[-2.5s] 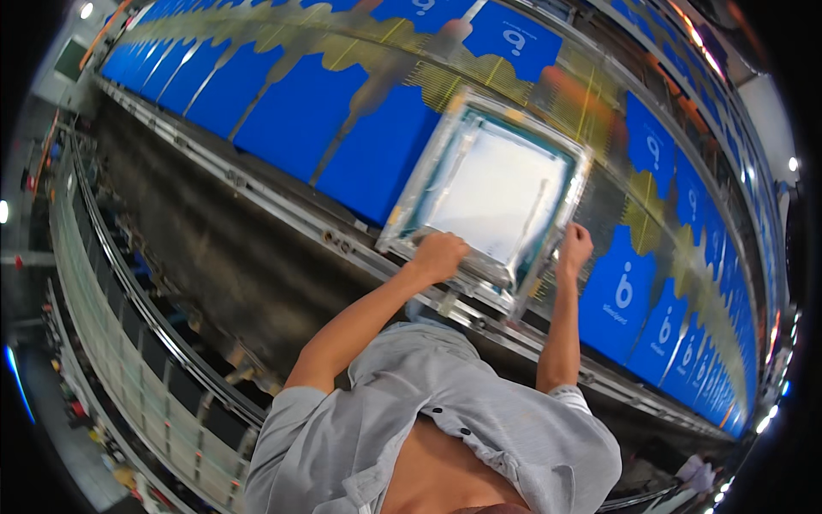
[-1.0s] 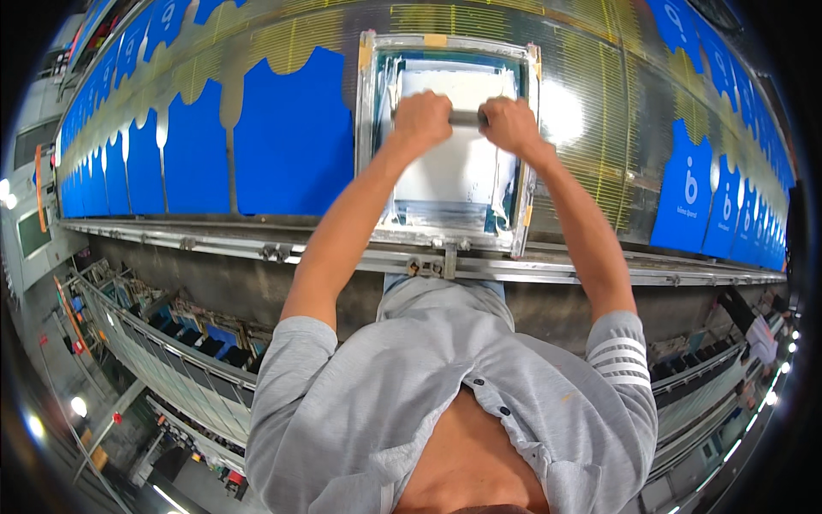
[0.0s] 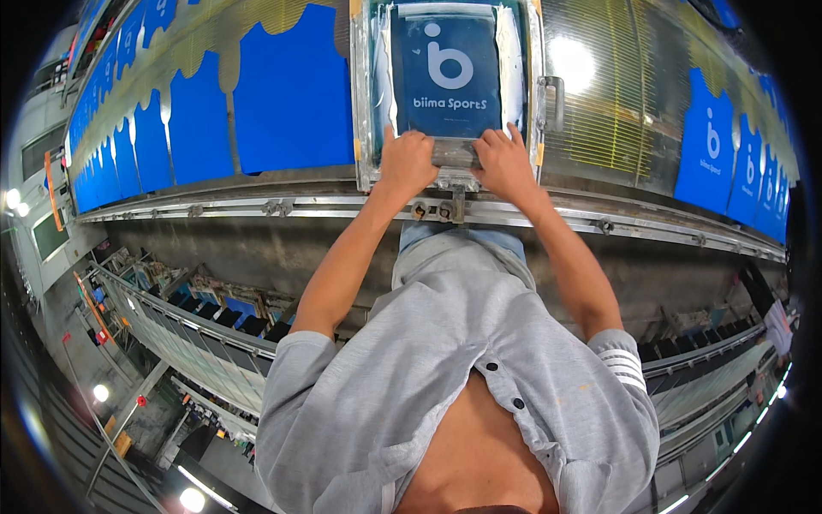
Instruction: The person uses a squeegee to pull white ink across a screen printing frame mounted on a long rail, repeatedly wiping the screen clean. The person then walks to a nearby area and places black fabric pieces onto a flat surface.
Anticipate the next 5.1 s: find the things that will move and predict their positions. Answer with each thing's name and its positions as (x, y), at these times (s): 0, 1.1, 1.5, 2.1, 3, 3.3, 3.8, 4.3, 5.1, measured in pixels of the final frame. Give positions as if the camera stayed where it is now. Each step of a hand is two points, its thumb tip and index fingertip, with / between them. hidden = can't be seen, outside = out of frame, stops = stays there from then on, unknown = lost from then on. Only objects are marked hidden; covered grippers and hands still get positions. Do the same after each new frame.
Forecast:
metal screen printing frame: (447, 80) (451, 83) (442, 77) (287, 91) (290, 95) (290, 95) (290, 95) (312, 89) (296, 94)
squeegee: (452, 152) (449, 35) (442, 157) (292, 161) (292, 39) (287, 51) (295, 154) (288, 141) (286, 166)
left hand: (419, 158)/(429, 146) (436, 42)/(447, 31) (433, 169)/(445, 148) (279, 166)/(286, 151) (268, 53)/(279, 45) (266, 62)/(272, 56) (275, 163)/(281, 151) (278, 143)/(286, 136) (282, 176)/(286, 159)
right hand: (477, 164)/(480, 148) (552, 76)/(554, 79) (558, 57)/(557, 62) (382, 65)/(385, 65) (312, 35)/(314, 33) (310, 41)/(308, 43) (315, 156)/(315, 151) (374, 68)/(400, 65) (373, 57)/(387, 59)

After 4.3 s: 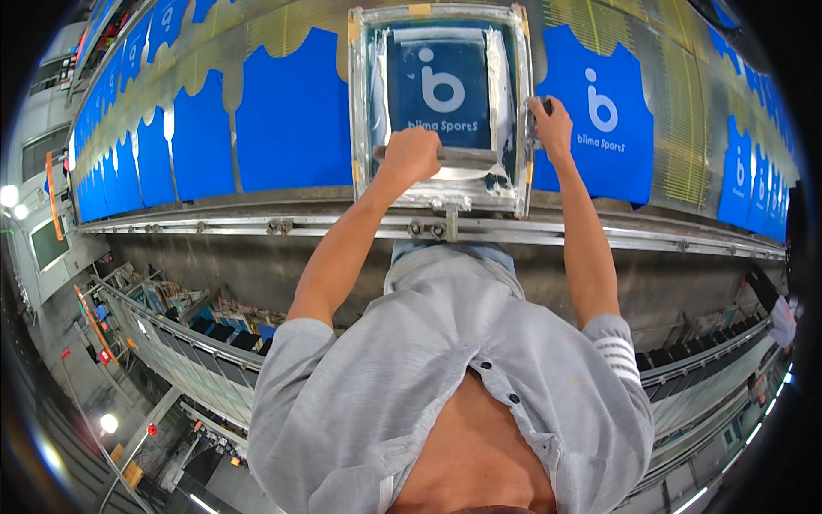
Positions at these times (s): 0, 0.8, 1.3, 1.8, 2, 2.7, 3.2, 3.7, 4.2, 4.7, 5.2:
metal screen printing frame: (441, 103) (441, 105) (321, 110) (303, 126) (301, 123) (293, 122) (293, 122) (313, 117) (309, 123) (283, 124) (198, 143)
squeegee: (437, 157) (437, 184) (314, 184) (294, 186) (292, 189) (297, 73) (294, 180) (300, 176) (289, 66) (284, 193) (205, 198)
left hand: (425, 157)/(431, 150) (430, 196)/(440, 177) (305, 192)/(315, 176) (281, 192)/(291, 179) (283, 193)/(293, 181) (271, 85)/(282, 76) (277, 189)/(282, 176) (289, 181)/(299, 172) (280, 72)/(288, 61) (278, 204)/(283, 185) (197, 203)/(202, 191)
right hand: (532, 97)/(544, 98) (539, 87)/(542, 91) (411, 86)/(413, 86) (383, 94)/(387, 93) (383, 91)/(386, 92) (320, 67)/(318, 64) (316, 177)/(313, 179) (376, 100)/(404, 96) (381, 100)/(397, 106) (368, 81)/(380, 81) (251, 120)/(256, 119)

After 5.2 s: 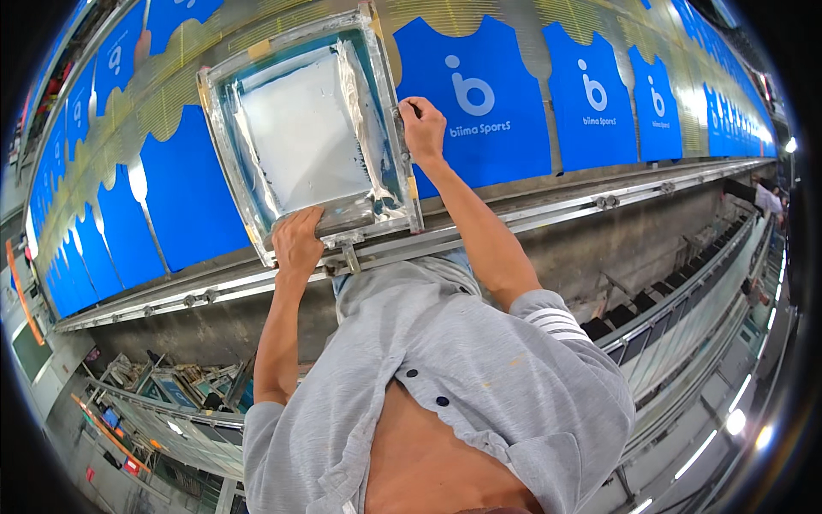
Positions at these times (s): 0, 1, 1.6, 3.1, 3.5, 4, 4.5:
metal screen printing frame: (311, 135) (295, 148) (295, 148) (315, 145) (268, 155) (191, 196) (194, 198)
squeegee: (325, 218) (297, 81) (311, 165) (314, 186) (289, 233) (207, 257) (211, 252)
left hand: (310, 230)/(319, 209) (268, 105)/(275, 96) (280, 180)/(290, 165) (301, 195)/(309, 177) (279, 238)/(283, 223) (198, 263)/(203, 250) (201, 257)/(206, 248)
right hand: (407, 102)/(406, 102) (329, 83)/(326, 80) (346, 155)/(340, 155) (402, 99)/(412, 101) (366, 100)/(369, 99) (254, 153)/(260, 151) (226, 172)/(233, 161)

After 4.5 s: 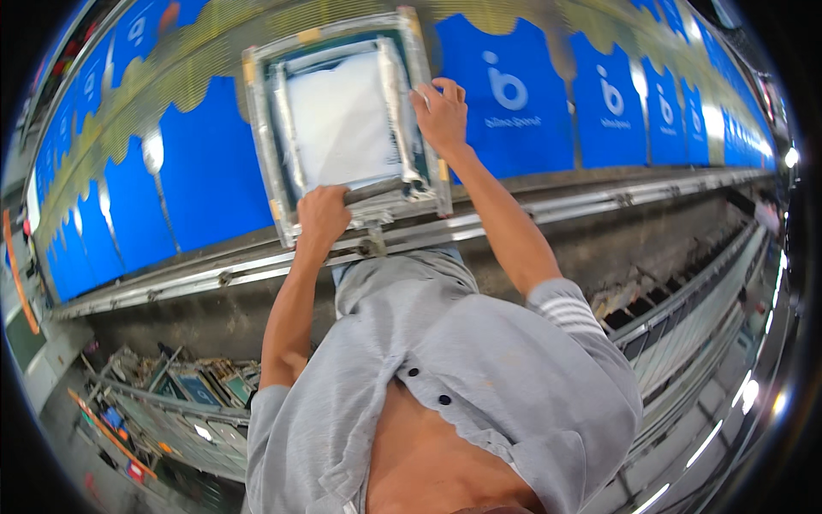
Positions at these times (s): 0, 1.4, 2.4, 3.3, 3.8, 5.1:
metal screen printing frame: (347, 125) (347, 125) (350, 122) (229, 161) stops
squeegee: (356, 197) (359, 187) (355, 175) (227, 230) (226, 226) (223, 211)
left hand: (339, 202)/(346, 192) (339, 196)/(348, 180) (333, 184)/(347, 164) (212, 238)/(220, 224) (211, 233)/(218, 224) (207, 221)/(213, 209)
right hand: (412, 102)/(418, 93) (399, 127)/(416, 104) (440, 89)/(449, 86) (287, 126)/(293, 125) (256, 135)/(263, 130) (229, 203)/(236, 181)

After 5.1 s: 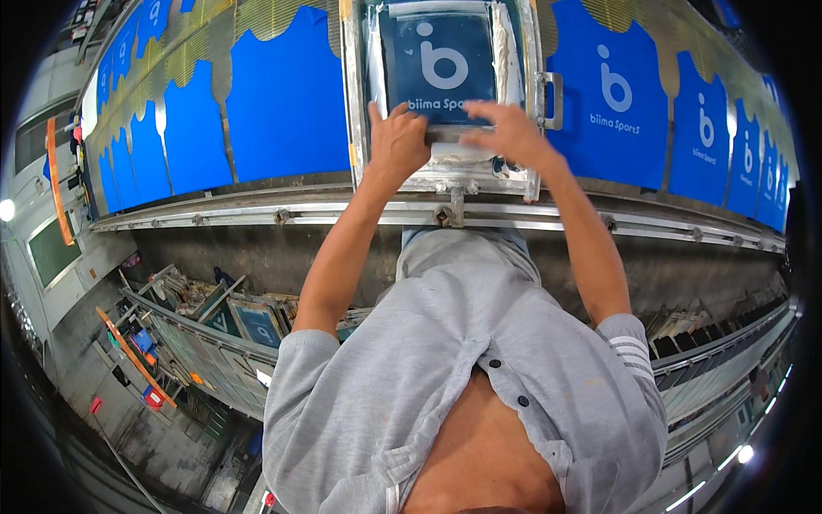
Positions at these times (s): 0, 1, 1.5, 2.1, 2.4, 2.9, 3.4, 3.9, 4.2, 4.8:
metal screen printing frame: (443, 84) (450, 83) (360, 81) (303, 104) (297, 102) (297, 102) (297, 102) (297, 102) (312, 97) (313, 101)
squeegee: (443, 135) (446, 108) (354, 167) (291, 167) (288, 171) (280, 35) (282, 119) (292, 161) (286, 149) (282, 97)
left hand: (415, 141)/(425, 128) (428, 113)/(442, 99) (337, 172)/(349, 156) (271, 170)/(283, 158) (268, 174)/(279, 162) (255, 48)/(259, 46) (261, 126)/(270, 116) (274, 166)/(282, 152) (270, 150)/(280, 142) (267, 106)/(279, 91)
right hand: (473, 129)/(480, 106) (550, 71)/(559, 72) (467, 57)/(469, 55) (376, 69)/(381, 70) (350, 70)/(362, 65) (308, 32)/(308, 29) (305, 113)/(303, 113) (316, 117)/(333, 88) (372, 75)/(393, 73) (374, 68)/(392, 66)

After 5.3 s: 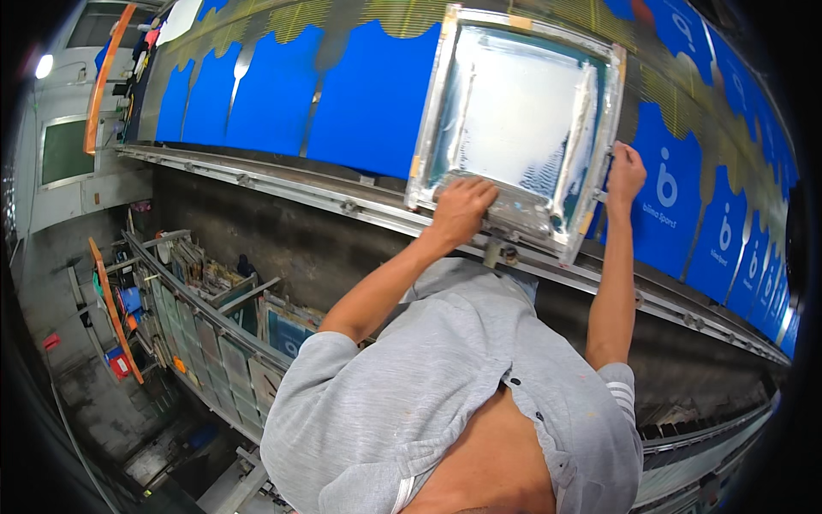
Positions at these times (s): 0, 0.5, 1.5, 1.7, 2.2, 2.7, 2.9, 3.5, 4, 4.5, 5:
metal screen printing frame: (518, 128) (421, 103) (408, 107) (395, 105) (395, 105) (395, 105) (395, 105) (404, 111) (410, 109) (338, 85) (293, 95)
squeegee: (495, 206) (343, 95) (384, 147) (390, 123) (410, 49) (381, 160) (376, 153) (405, 39) (374, 155) (307, 153) (263, 146)
left hand: (475, 205)/(493, 189) (343, 120)/(338, 120) (357, 148)/(365, 143) (366, 118)/(375, 112) (381, 51)/(389, 49) (356, 159)/(363, 151) (366, 155)/(376, 146) (391, 44)/(400, 41) (366, 157)/(379, 142) (297, 157)/(311, 143) (254, 146)/(262, 140)
right hand: (615, 144)/(613, 145) (509, 113)/(508, 114) (498, 103)/(504, 104) (438, 97)/(444, 92) (442, 53)/(436, 51) (406, 171)/(405, 163) (405, 148)/(423, 129) (485, 109)/(499, 116) (492, 103)/(504, 107) (417, 79)/(423, 78) (349, 82)/(356, 82)

